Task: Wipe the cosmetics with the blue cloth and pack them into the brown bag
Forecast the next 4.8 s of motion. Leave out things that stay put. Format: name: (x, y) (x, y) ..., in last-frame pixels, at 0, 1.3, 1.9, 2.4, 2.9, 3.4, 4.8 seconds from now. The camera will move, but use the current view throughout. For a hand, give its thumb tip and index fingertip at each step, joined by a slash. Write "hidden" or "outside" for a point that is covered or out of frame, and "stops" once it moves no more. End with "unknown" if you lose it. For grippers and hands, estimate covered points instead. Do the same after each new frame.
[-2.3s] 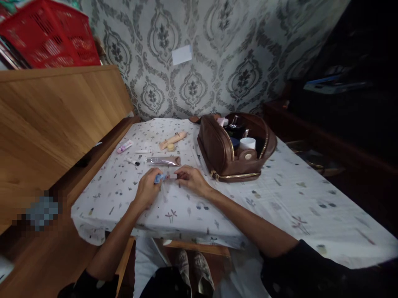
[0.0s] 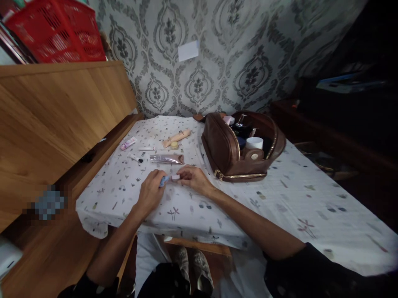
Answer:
blue cloth: (164, 180) (151, 182) (172, 179) (205, 140) hidden hidden (222, 131)
red lip gloss tube: (176, 177) (172, 177) (186, 171) (225, 171) (346, 97) (233, 115) hidden
left hand: (163, 180)/(168, 180) (158, 183)/(157, 181) (175, 178)/(177, 174) (210, 138)/(211, 136) (231, 114)/(237, 118) (229, 130)/(243, 125) (218, 130)/(237, 121)
right hand: (176, 182)/(177, 176) (175, 182)/(175, 175) (180, 177)/(180, 173) (226, 173)/(224, 164) (356, 93)/(351, 88) (239, 111)/(234, 108) (293, 79)/(282, 78)

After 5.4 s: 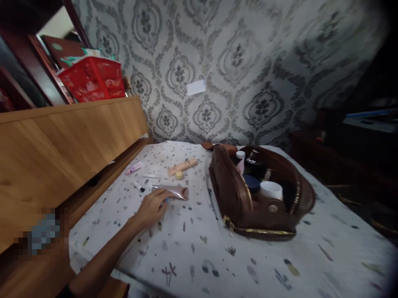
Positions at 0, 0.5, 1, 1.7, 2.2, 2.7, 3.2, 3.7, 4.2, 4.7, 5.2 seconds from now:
blue cloth: (165, 200) hidden hidden (143, 174) (170, 224) (163, 208) (169, 209) (163, 211) (162, 207) (171, 222) (163, 216)
pink and purple cream tube: (134, 167) (134, 167) (135, 168) (149, 165) (184, 203) (189, 205) (182, 215) (181, 212) (180, 211) stops
left hand: (163, 202)/(175, 196) (140, 175)/(145, 173) (131, 174)/(132, 171) (144, 176)/(144, 171) (180, 219)/(182, 220) (167, 211)/(165, 207) (173, 210)/(173, 212) (166, 209)/(167, 211) (166, 207)/(166, 210) (172, 222)/(175, 219) (167, 217)/(170, 212)

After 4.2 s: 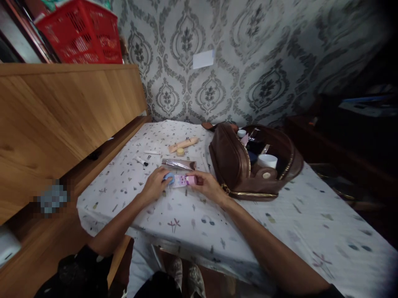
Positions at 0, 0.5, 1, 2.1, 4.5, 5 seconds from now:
blue cloth: (169, 176) (178, 188) (172, 182) (159, 182) hidden (252, 181)
left hand: (172, 177)/(172, 180) (179, 188)/(181, 186) (176, 183)/(177, 180) (165, 175)/(163, 174) unknown
right hand: (187, 188)/(185, 177) (187, 183)/(186, 175) (187, 178)/(190, 178) (193, 179)/(192, 176) unknown

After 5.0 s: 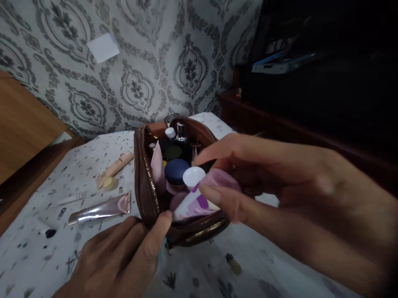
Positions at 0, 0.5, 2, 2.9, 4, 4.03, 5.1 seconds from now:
blue cloth: (164, 245) (159, 252) (156, 277) (142, 278) (134, 284) (131, 286) (57, 211)
pink and purple cream tube: hidden hidden (166, 189) (166, 182) (158, 181) (158, 181) hidden
left hand: (149, 245)/(169, 213) (152, 242)/(170, 212) (145, 267)/(165, 238) (143, 260)/(160, 230) (135, 269)/(149, 237) (132, 269)/(146, 238) (49, 210)/(59, 201)

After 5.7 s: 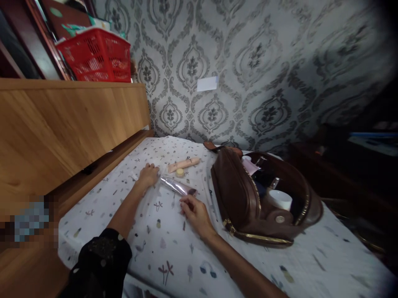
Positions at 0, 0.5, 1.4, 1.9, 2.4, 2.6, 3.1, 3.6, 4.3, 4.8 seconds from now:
blue cloth: hidden hidden (166, 198) (179, 209) (179, 213) (178, 212) (172, 209) (220, 176) (247, 174) (247, 175)
slim white cosmetic stick: hidden hidden (186, 198) (187, 192) (192, 202) (195, 199) (193, 201) (319, 202) (277, 156) (240, 161)
left hand: (156, 174)/(158, 172) (155, 169)/(160, 163) (176, 183)/(172, 190) (189, 197)/(192, 198) (195, 208)/(195, 209) (194, 211)/(197, 204) (189, 195)/(187, 201) (240, 168)/(236, 168) (260, 173)/(259, 169) (256, 173)/(264, 169)
right hand: (181, 203)/(180, 203) (182, 204)/(181, 203) (188, 204)/(187, 200) (186, 202)/(187, 208) (191, 198)/(189, 196) (197, 195)/(194, 194) (198, 196)/(196, 188) (347, 205)/(324, 185) (291, 149)/(290, 146) (243, 164)/(242, 162)

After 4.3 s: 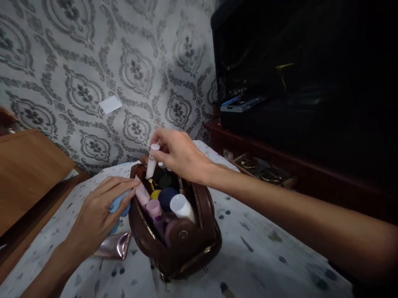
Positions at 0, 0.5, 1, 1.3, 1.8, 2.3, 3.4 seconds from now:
blue cloth: (121, 204) (119, 206) (120, 205) (122, 204) (68, 273) (36, 292) (92, 257)
slim white cosmetic stick: (152, 161) (142, 176) hidden hidden hidden hidden hidden
small white tube with black cap: (50, 271) (50, 271) (50, 271) (50, 271) (50, 271) (48, 271) (104, 231)
left hand: (134, 194)/(143, 184) (132, 196)/(143, 184) (134, 195)/(144, 183) (131, 194)/(141, 178) (73, 261)/(86, 245) (35, 268)/(38, 260) (96, 250)/(98, 229)
right hand: (152, 151)/(151, 148) (145, 179)/(141, 179) (149, 173)/(142, 174) (157, 162)/(146, 167) outside outside (90, 260)/(97, 247)

